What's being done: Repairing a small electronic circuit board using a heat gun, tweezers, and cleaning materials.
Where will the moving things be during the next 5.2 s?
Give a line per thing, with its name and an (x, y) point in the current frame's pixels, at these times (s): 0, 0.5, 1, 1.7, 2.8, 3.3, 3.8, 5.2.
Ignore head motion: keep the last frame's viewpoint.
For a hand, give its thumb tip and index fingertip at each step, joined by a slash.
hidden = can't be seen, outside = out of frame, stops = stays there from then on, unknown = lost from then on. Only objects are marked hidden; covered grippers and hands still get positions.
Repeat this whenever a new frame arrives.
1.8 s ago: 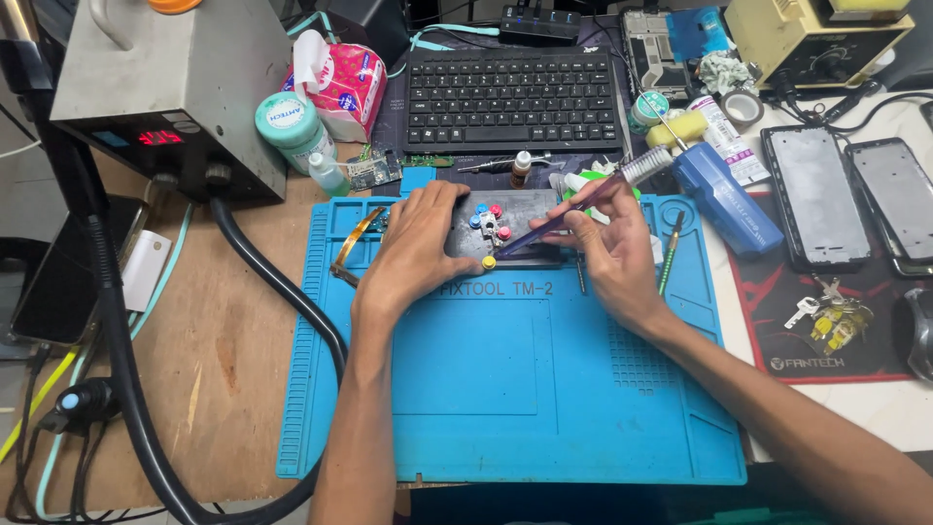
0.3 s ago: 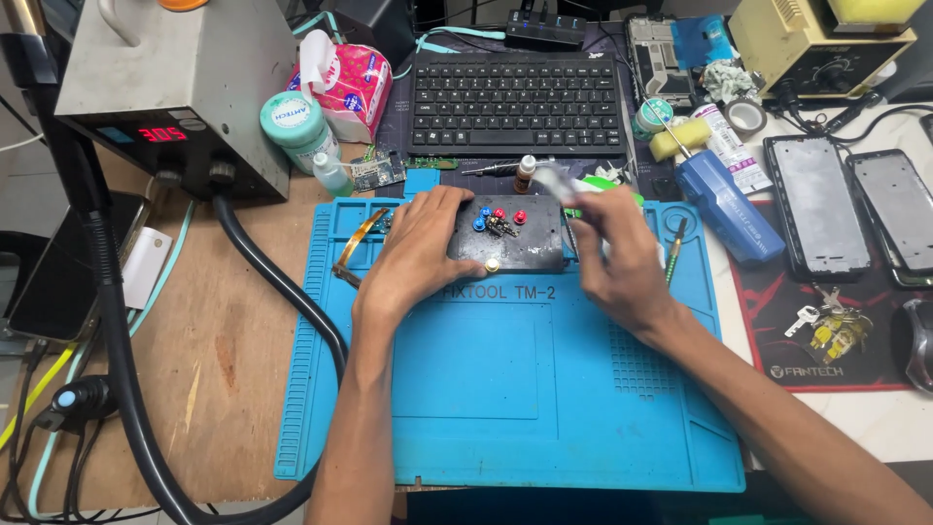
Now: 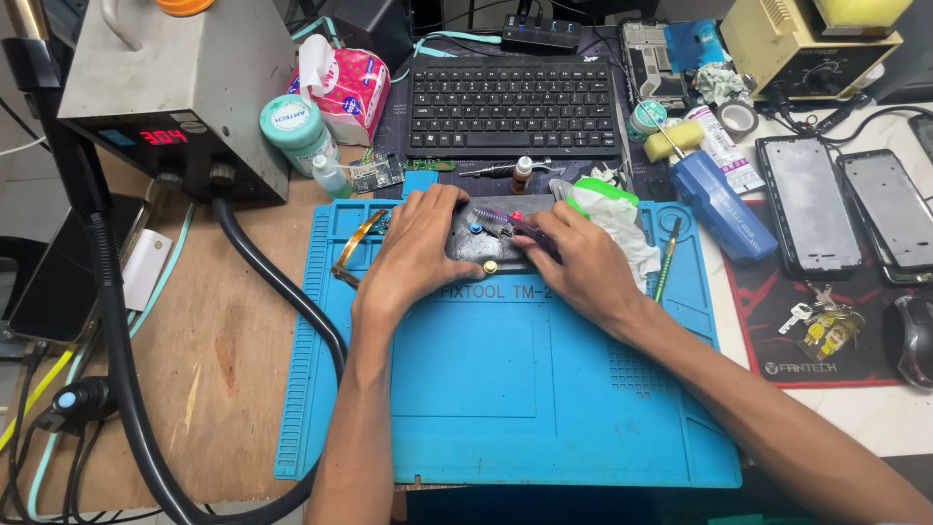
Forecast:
purple toothbrush: (528, 233) (523, 243) (539, 241) (582, 212) (636, 191) (639, 188) (606, 184) (572, 223)
small circuit board: (497, 230) (497, 230) (497, 230) hidden (559, 216) (568, 221) (521, 189) (517, 204)
left hand: (477, 283)/(469, 204) (481, 284)/(469, 206) (481, 281)/(474, 198) (494, 213)/(511, 183) (563, 228)/(578, 198) (574, 235)/(579, 193) (521, 203)/(524, 158) (523, 220)/(518, 169)
right hand: (523, 243)/(525, 225) (524, 246)/(520, 236) (533, 248)/(538, 244) (562, 216)/(563, 209) (578, 205)/(573, 219) (570, 204)/(563, 204) (617, 184)/(581, 191) (579, 225)/(560, 224)

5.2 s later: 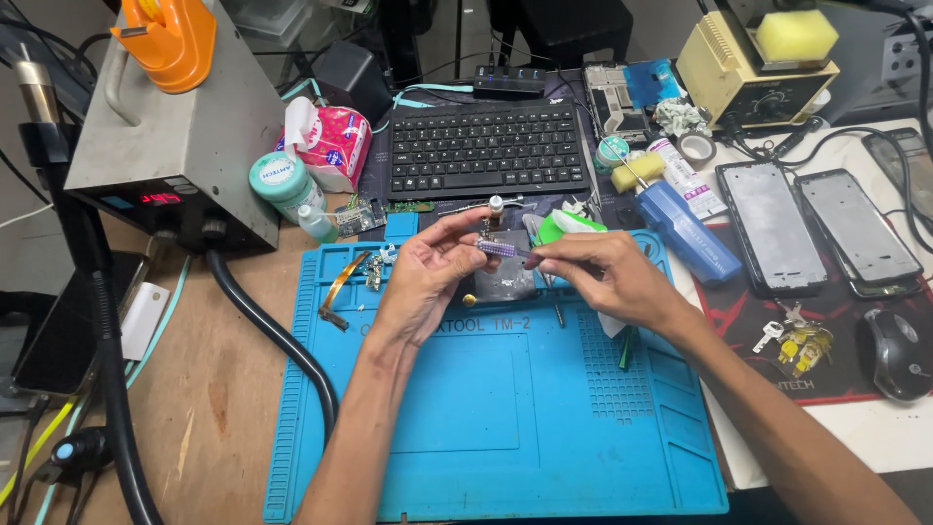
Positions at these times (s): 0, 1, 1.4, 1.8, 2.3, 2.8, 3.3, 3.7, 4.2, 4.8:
purple toothbrush: (536, 258) (543, 244) (541, 256) (548, 240) (547, 247) (553, 237) (557, 242) (560, 249) (550, 235) (536, 253)
small circuit board: (485, 242) (494, 246) (492, 239) (497, 244) (496, 247) (496, 237) (526, 255) (537, 262) (498, 234) (492, 241)
left hand: (490, 258)/(485, 210) (495, 257)/(489, 211) (491, 256)/(486, 211) (499, 260)/(494, 215) (499, 258)/(493, 214) (496, 255)/(490, 209) (522, 267)/(523, 242) (539, 280)/(543, 253) (488, 238)/(501, 217) (502, 248)/(499, 212)
right hand: (543, 260)/(526, 260) (549, 247)/(531, 243) (546, 256)/(529, 253) (552, 243)/(537, 238) (554, 249)/(538, 247) (553, 240)/(536, 238) (545, 262)/(541, 238) (539, 261)/(531, 257) (552, 248)/(539, 225) (542, 263)/(524, 249)

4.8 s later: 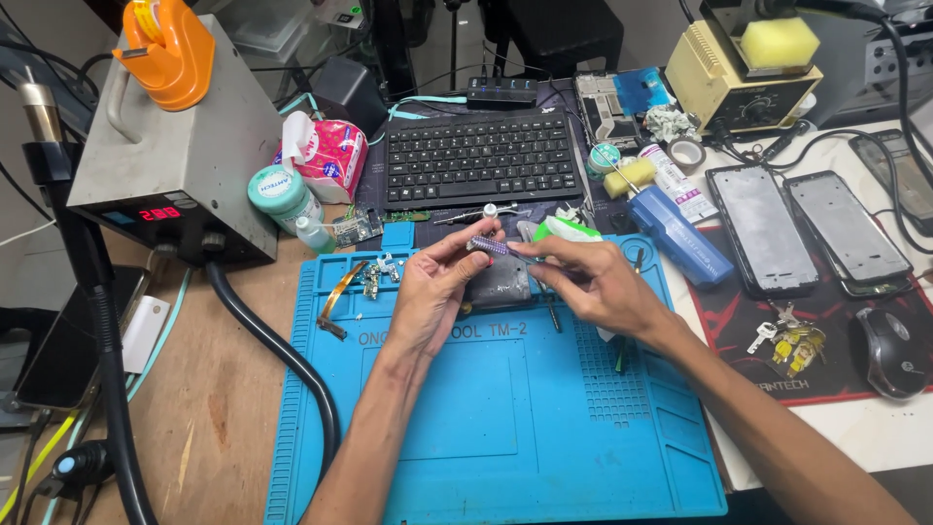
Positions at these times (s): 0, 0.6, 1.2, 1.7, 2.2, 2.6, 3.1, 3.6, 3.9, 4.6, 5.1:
purple toothbrush: (528, 258) (535, 245) (534, 242) (577, 264) (577, 305) stops
small circuit board: (485, 248) (475, 240) (486, 240) (514, 253) (530, 259) (527, 259) (515, 258) (534, 245) stops
crumpled white tissue: (601, 328) (601, 328) (601, 328) (601, 328) (627, 273) (614, 245) (549, 276) (573, 282) (570, 283) (559, 263) (536, 269)
left hand: (495, 255)/(491, 219) (487, 251)/(486, 219) (494, 259)/(490, 226) (524, 265)/(511, 245) (539, 273)/(524, 254) (535, 269)/(527, 249) (523, 270)/(517, 241) (555, 286)/(515, 213) (556, 291)/(543, 248) (530, 266)/(534, 272) (502, 262)/(501, 236)
right hand: (535, 269)/(517, 255) (535, 261)/(517, 250) (538, 250)/(521, 230) (552, 254)/(562, 246) (588, 236)/(603, 242) (584, 202)/(580, 206) (535, 249)/(523, 238) (533, 247)/(536, 251) (534, 247)/(537, 229) (546, 236)/(554, 234) (540, 248)/(546, 242)

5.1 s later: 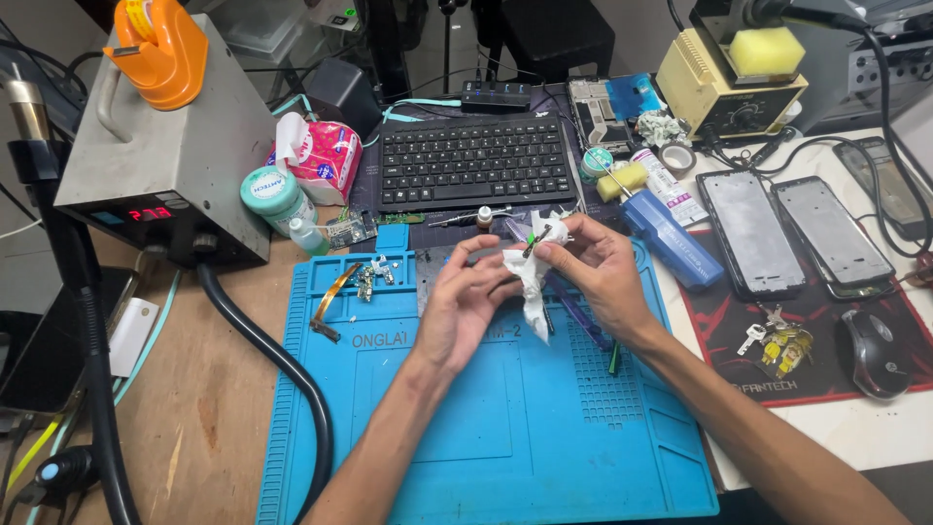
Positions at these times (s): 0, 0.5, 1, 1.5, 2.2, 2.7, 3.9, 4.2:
crumpled white tissue: (532, 270) (517, 284) (528, 272) (514, 280) (525, 287) (511, 283) (530, 271) (532, 275)
left hand: (495, 265)/(494, 240) (502, 266)/(508, 266) (526, 276)/(524, 241) (515, 264)/(515, 253) (524, 269)/(517, 257) (514, 264)/(517, 257) (501, 274)/(511, 249) (527, 274)/(529, 246)
right hand: (533, 252)/(540, 245) (531, 254)/(538, 247) (525, 259)/(532, 257) (516, 267)/(519, 262) (523, 261)/(526, 268) (517, 270)/(520, 263) (525, 259)/(531, 258) (526, 262)/(531, 264)

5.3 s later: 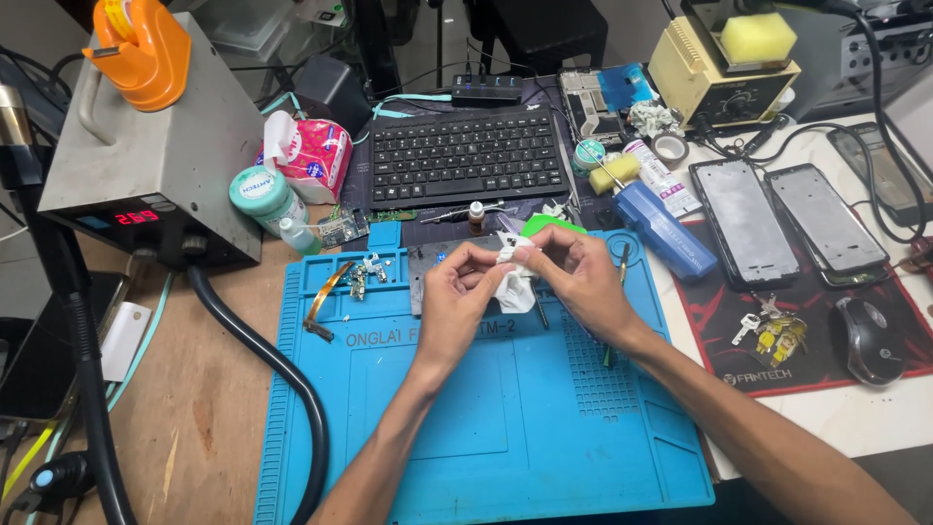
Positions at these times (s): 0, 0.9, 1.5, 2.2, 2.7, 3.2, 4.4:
small circuit board: (509, 249) (498, 247) (491, 245) (489, 247) (488, 248) (489, 248) (494, 254)
crumpled white tissue: (513, 277) (511, 253) (502, 258) (508, 273) (521, 261) (513, 271) (533, 255)
left hand: (514, 267)/(510, 261) (483, 244)/(480, 228) (486, 251)/(478, 231) (494, 252)/(493, 258) (485, 249)/(485, 257) (488, 250)/(488, 257) (493, 256)/(492, 259)
right hand: (512, 252)/(514, 257) (530, 233)/(521, 237) (521, 239)/(510, 240) (516, 242)/(510, 241) (529, 231)/(526, 234) (515, 247)/(511, 247) (540, 224)/(537, 220)

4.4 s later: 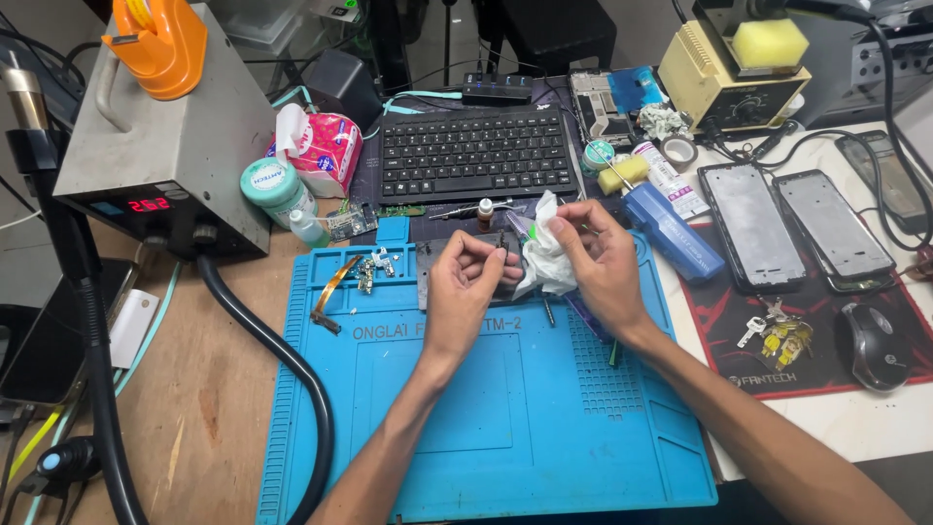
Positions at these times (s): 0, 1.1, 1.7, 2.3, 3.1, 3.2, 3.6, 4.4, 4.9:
crumpled white tissue: (544, 252) (548, 252) (526, 253) (535, 267) (538, 269) (535, 271) (529, 266) stops
right hand: (551, 222)/(548, 217) (557, 221)/(552, 212) (528, 243)/(521, 235) (526, 259)/(527, 250) (522, 263)/(529, 251) (525, 261)/(525, 249) (522, 266)/(517, 244) stops

